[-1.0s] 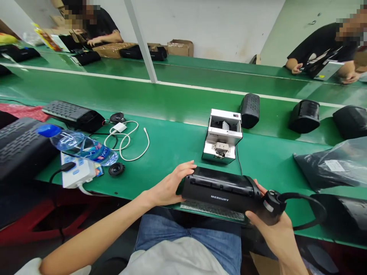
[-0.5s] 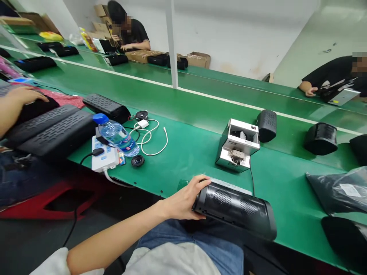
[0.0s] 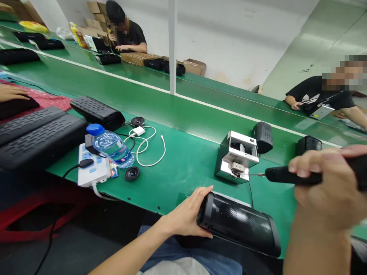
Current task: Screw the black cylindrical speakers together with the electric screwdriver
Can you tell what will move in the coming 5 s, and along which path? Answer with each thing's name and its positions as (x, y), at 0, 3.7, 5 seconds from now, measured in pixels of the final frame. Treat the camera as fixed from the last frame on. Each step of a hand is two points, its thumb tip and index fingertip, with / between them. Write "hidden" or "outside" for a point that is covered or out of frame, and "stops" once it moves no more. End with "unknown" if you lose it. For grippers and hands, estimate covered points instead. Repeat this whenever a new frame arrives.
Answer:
black electric screwdriver: hidden (321, 160) (273, 170)

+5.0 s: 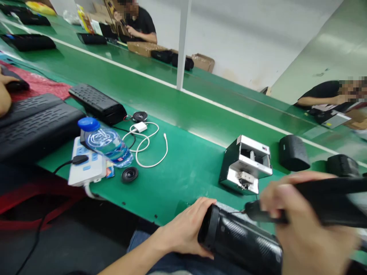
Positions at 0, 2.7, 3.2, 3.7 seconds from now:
black cylindrical speaker: (244, 243) (240, 230) (239, 228) (244, 244)
black electric screwdriver: (315, 203) outside outside hidden
left hand: (215, 264)/(219, 203) (210, 246)/(215, 202) (211, 251)/(215, 201) (214, 263)/(217, 203)
right hand: (273, 182)/(290, 186) (339, 219)/(362, 230) (342, 220)/(356, 229) unknown

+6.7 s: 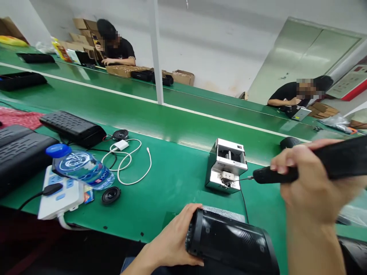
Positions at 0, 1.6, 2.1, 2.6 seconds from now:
black cylindrical speaker: (232, 241) (227, 223) (230, 232) (233, 243)
black electric screwdriver: (315, 163) outside hidden hidden
left hand: (205, 269)/(204, 207) (202, 253)/(202, 205) unknown
right hand: (301, 149)/(319, 152) (315, 200)/(320, 206) unknown

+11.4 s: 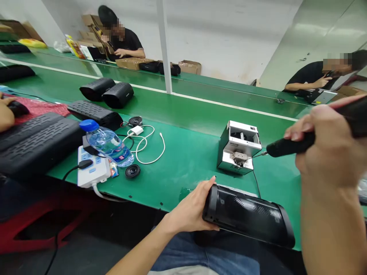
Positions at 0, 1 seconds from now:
black electric screwdriver: (321, 133) (316, 106)
right hand: (305, 108)/(316, 113) (286, 108)/(292, 109)

